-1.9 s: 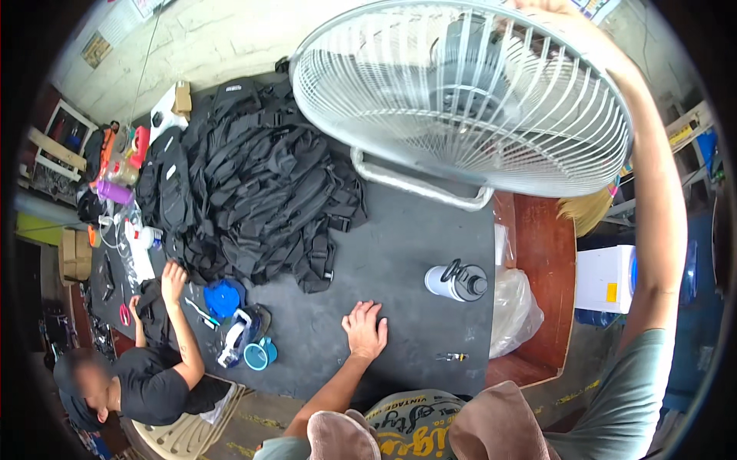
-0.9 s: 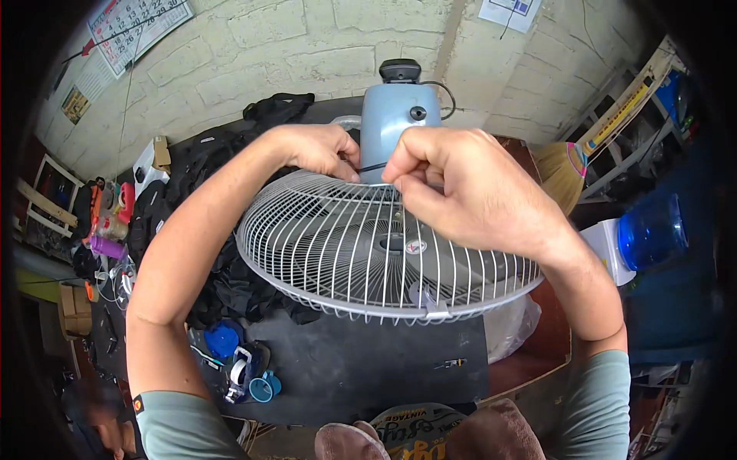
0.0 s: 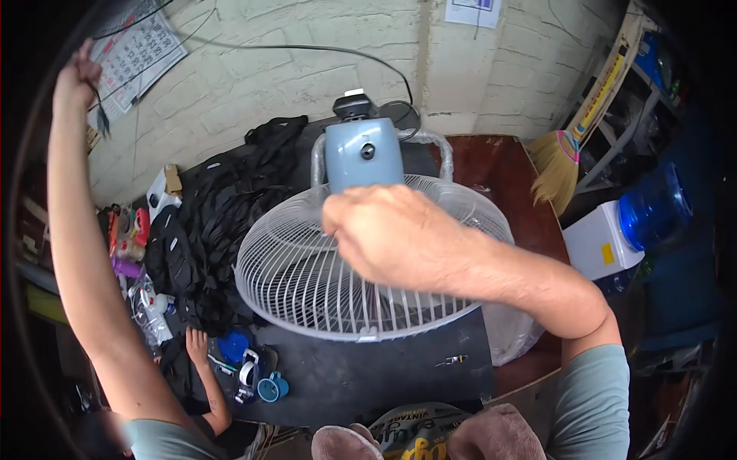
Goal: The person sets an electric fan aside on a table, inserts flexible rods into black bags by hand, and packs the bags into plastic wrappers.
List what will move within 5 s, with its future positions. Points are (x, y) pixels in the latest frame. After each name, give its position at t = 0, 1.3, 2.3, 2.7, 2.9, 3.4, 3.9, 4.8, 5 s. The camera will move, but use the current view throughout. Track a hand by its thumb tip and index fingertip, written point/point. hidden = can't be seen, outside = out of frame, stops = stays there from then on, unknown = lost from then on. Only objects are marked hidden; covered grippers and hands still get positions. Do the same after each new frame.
electric fan with wire grille: (371, 236) (386, 132) (376, 134) (384, 128) (393, 119) (380, 115) (375, 119) stops
right hand: (354, 230)/(347, 223) (351, 51)/(370, 63) (325, 29)/(368, 34) (346, 4)/(375, 26) (356, 1)/(380, 24) (351, 3)/outside (433, 25)/outside (457, 221)/(457, 214) (439, 232)/(438, 212)

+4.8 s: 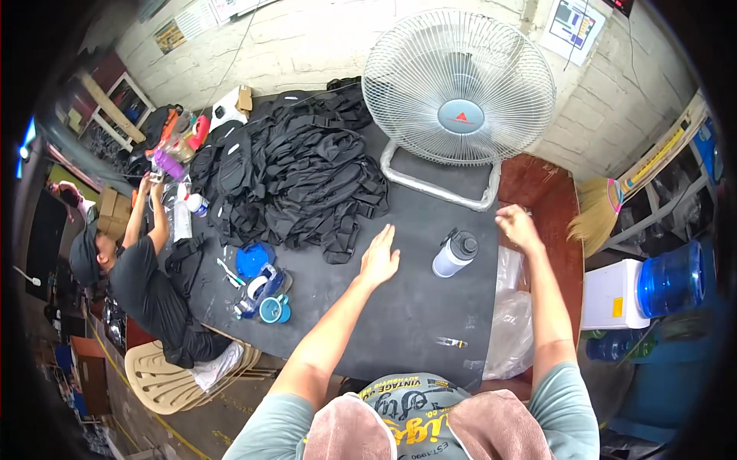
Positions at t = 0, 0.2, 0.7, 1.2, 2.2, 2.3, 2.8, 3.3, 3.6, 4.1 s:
electric fan with wire grille: (459, 103) (459, 103) (456, 107) (449, 93) (451, 92) (450, 92) (450, 92) (450, 92) (450, 92) (449, 102)
left hand: (397, 252)/(390, 227) (414, 225)/(403, 199) (426, 205)/(405, 182) (421, 212)/(409, 189) (420, 231)/(413, 213) stops
right hand: (498, 217)/(500, 212) (478, 223)/(483, 206) (465, 209)/(471, 201) (459, 196)/(465, 190) (462, 191)/(466, 189) (481, 180)/(480, 181) (535, 41)/(525, 50) (521, 131)/(518, 132) (516, 141)/(515, 139) (458, 185)/(464, 172)

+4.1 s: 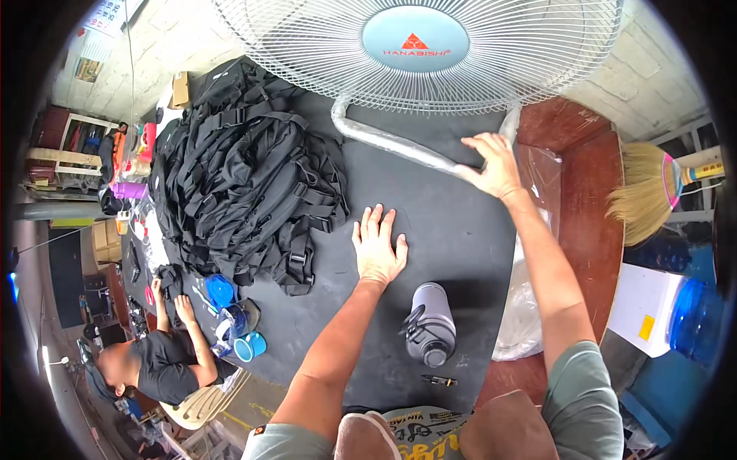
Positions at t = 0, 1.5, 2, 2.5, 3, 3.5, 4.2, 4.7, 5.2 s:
electric fan with wire grille: (415, 40) (406, 2) stops
left hand: (402, 237)/(392, 211) (403, 234)/(393, 208) (395, 234)/(387, 205) (341, 394)/(342, 401) outside outside outside (239, 446)/(245, 447) (238, 428)/(244, 430)
right hand: (458, 166)/(468, 144) (468, 190)/(485, 172) (481, 330)/(499, 320) (485, 320)/(502, 309) (443, 380)/(452, 381) (359, 369)/(368, 368) (328, 405)/(329, 393) (256, 405)/(258, 397) (194, 387)/(198, 384)

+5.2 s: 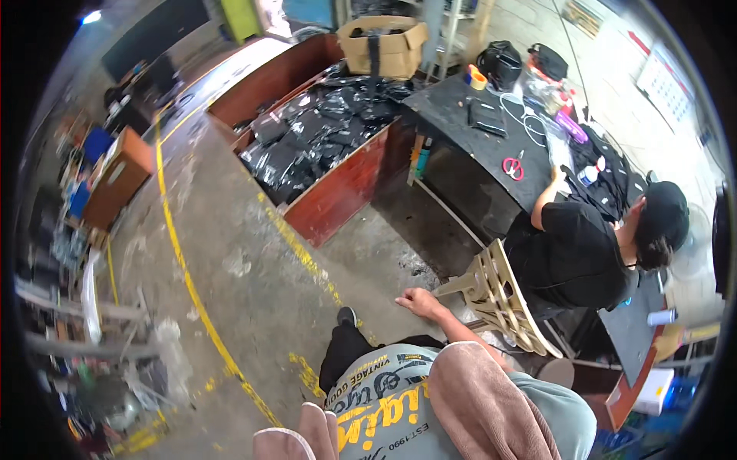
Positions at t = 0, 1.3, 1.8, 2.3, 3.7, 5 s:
long black fabric strip: (374, 52) (370, 45) (361, 52) (465, 35) (488, 43) (541, 37)
long black flexible cable: hidden hidden (580, 40) (580, 40) (580, 40) outside
left hand: (327, 395)/(326, 401) (372, 63)/(369, 66) (360, 65)/(356, 72) (472, 73)/(469, 75) (480, 11)/(491, 14) outside
right hand: (396, 302)/(402, 302) (469, 154)/(471, 155) (462, 150)/(466, 152) (478, 79)/(490, 67) (497, 107)/(496, 109) (501, 121)/(498, 125)

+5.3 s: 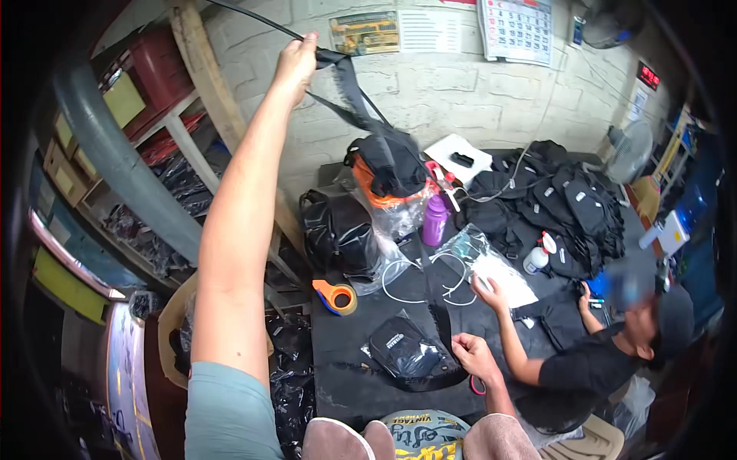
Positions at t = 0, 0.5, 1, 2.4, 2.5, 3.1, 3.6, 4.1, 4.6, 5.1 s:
long black fabric strip: (397, 155) (391, 157) (373, 220) (445, 118) (440, 117) (366, 177) (389, 211) (425, 234) (420, 169) (398, 161)
long black flexible cable: (302, 38) (248, 38) (277, 108) (424, 106) (419, 109) (313, 111) (337, 102) (407, 124) (362, 84) (363, 94)
left hand: (315, 33)/(323, 40) (267, 27)/(275, 30) (217, 51)/(235, 46) outside (363, 0)/outside (307, 87)/(312, 80) (336, 118)/(337, 100) (434, 120)/(434, 127) (380, 86)/(388, 87) (364, 83)/(369, 82)
right hand: (451, 344)/(449, 346) (432, 342)/(433, 348) (436, 353)/(434, 357) (450, 149)/(455, 147) (446, 138)/(451, 137) (426, 171)/(427, 161) (467, 232)/(468, 225) (457, 235)/(469, 228) (446, 267)/(455, 260) (431, 211)/(456, 197)

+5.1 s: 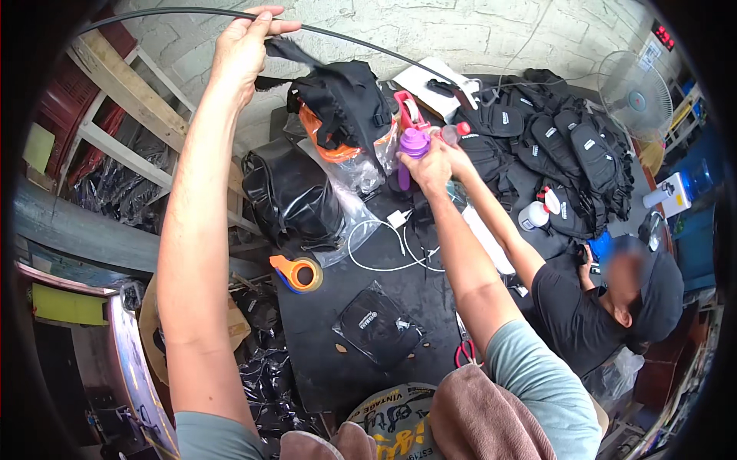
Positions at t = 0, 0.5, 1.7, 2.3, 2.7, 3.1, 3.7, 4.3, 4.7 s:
long black fabric strip: (346, 103) (338, 120) (365, 221) (407, 246) (382, 89) (315, 116) (291, 158) (298, 225) (299, 247)
long black flexible cable: (288, 24) (287, 20) (332, 33) (274, 20) (274, 20) (274, 20) (274, 20) (274, 20) (325, 104)
purple water bottle: (412, 155) (418, 161) (398, 159) stops
left hand: (270, 11)/(282, 7) (260, 12)/(271, 7) (356, 49)/(365, 42) (332, 146)/(338, 114) (266, 104)/(271, 72) (220, 119)/(227, 116) (215, 192)/(220, 193) (226, 282)/(227, 282) (215, 304)/(215, 294)
right hand: (400, 158)/(432, 136) (405, 164)/(435, 142) (463, 317)/(463, 302) (520, 296)/(513, 288) (387, 2)/outside (261, 40)/(260, 14) (210, 152)/(242, 142) (334, 228)/(332, 231) (433, 209)/(434, 213)

